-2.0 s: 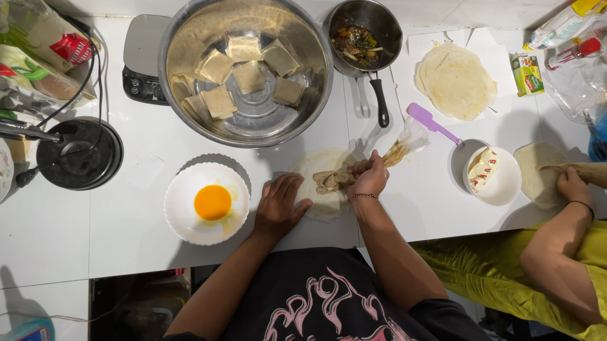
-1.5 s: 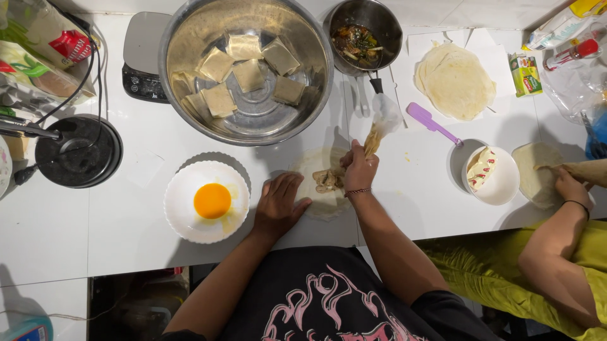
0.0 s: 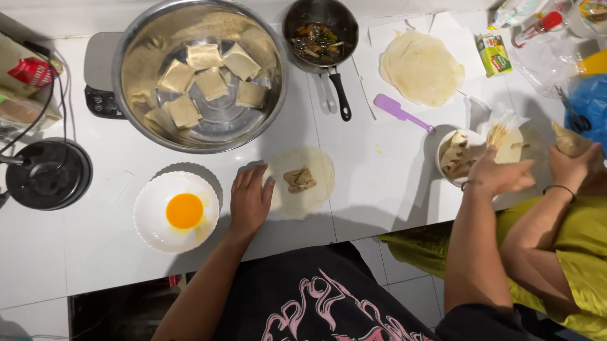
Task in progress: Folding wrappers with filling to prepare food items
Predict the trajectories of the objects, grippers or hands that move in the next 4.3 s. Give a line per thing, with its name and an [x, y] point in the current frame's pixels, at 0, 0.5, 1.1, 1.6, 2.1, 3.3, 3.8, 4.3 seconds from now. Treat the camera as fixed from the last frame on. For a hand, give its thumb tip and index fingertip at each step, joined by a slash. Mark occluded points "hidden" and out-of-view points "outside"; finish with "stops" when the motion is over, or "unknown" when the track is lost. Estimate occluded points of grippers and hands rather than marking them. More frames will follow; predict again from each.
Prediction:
clear piping bag of filling: [491, 144] [470, 162] stops
left hand: [272, 181]/[266, 166] [276, 167]/[272, 157] [280, 176]/[281, 175] [281, 189]/[277, 198] [277, 200]/[272, 200] [267, 184]/[263, 188] [273, 192]/[271, 193] [275, 205]/[272, 196]
right hand: [499, 150]/[522, 158] [307, 158]/[307, 149] [320, 171]/[313, 170] [316, 191]/[310, 191] [290, 222]/[294, 182] [205, 230]/[194, 202] [156, 253]/[179, 212] [305, 177]/[265, 187]

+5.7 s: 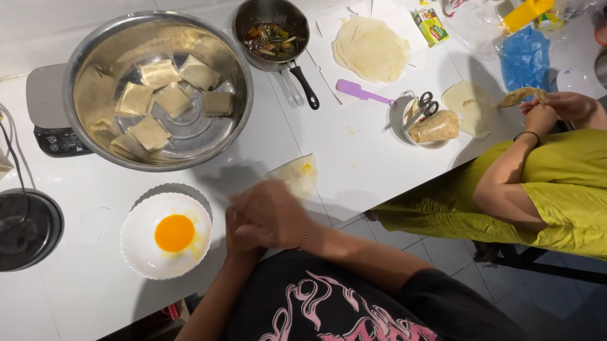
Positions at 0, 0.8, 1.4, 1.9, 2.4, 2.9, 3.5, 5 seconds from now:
pastry wrapper with filling: [292, 177] [292, 177] [283, 183] [284, 182] [293, 183] [291, 187] [281, 188] [278, 188]
left hand: [277, 218]/[268, 195] [280, 218]/[264, 194] [271, 221]/[261, 198] [262, 216]/[258, 199] [266, 186]/[263, 188] [275, 183]/[277, 179] [270, 186]/[273, 177] [256, 188]/[253, 189]
right hand: [250, 227]/[238, 197] [164, 279]/[159, 244] [267, 225]/[266, 190] [267, 218]/[269, 194] [311, 165]/[310, 158] [297, 169]/[298, 158] [291, 189]/[278, 170] [276, 215]/[274, 176]

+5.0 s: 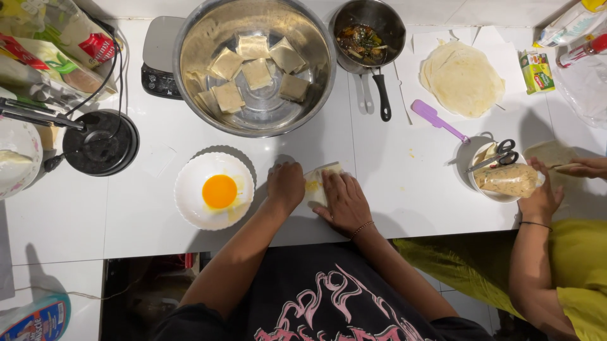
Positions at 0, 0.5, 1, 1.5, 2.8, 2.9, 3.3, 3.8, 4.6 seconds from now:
pastry wrapper with filling: [321, 184] [328, 181] [334, 190] [336, 189] [332, 182] stops
left hand: [301, 177]/[297, 177] [320, 174]/[321, 173] [326, 173]/[327, 167] [323, 173]/[321, 171] [334, 207]/[321, 189] [322, 181]/[295, 181] [339, 224]/[334, 197] [335, 233]/[333, 209] [333, 233]/[332, 213]
right hand: [311, 208]/[322, 171] [324, 202]/[327, 191] [335, 175]/[340, 173] [340, 175]/[344, 176] [325, 201]/[318, 185] [289, 203]/[286, 181] [204, 233]/[225, 195] [328, 179]/[286, 189] [332, 223]/[339, 193]

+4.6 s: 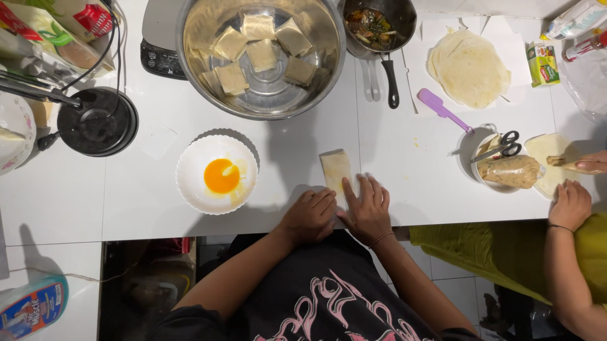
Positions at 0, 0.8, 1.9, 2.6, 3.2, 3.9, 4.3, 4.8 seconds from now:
pastry wrapper with filling: [337, 174] [337, 174] [337, 174] [337, 174] [336, 171] [334, 164] stops
left hand: [337, 222]/[337, 202] [342, 212]/[337, 202] [338, 214]/[342, 200] [336, 229]/[338, 201] [334, 194]/[337, 187] [328, 174]/[331, 168] [329, 165]/[325, 158] [325, 156]/[325, 153]
right hand: [336, 212]/[344, 182] [201, 220]/[216, 180] [339, 214]/[337, 186] [349, 208]/[349, 188] [348, 185]/[349, 183] [352, 168]/[344, 167] [346, 163]/[344, 152] [344, 158]/[340, 154]

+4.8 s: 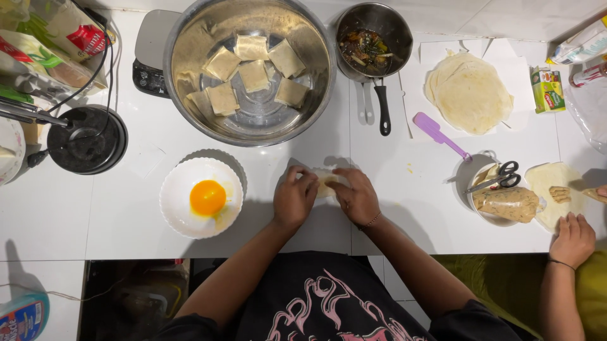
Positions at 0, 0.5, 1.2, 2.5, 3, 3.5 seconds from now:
pastry wrapper with filling: [325, 184] [324, 179] [274, 101] [261, 103] stops
plain round pastry wrapper: [469, 93] [469, 93] [469, 93] [462, 91] [456, 94] [500, 81]
left hand: [313, 181]/[313, 177] [311, 188]/[313, 178] [229, 210]/[230, 198] unknown
right hand: [333, 184]/[329, 180] [334, 179]/[329, 170] [273, 109]/[274, 92] [465, 85]/[458, 77] [466, 82]/[467, 78] [566, 62]/[560, 63]

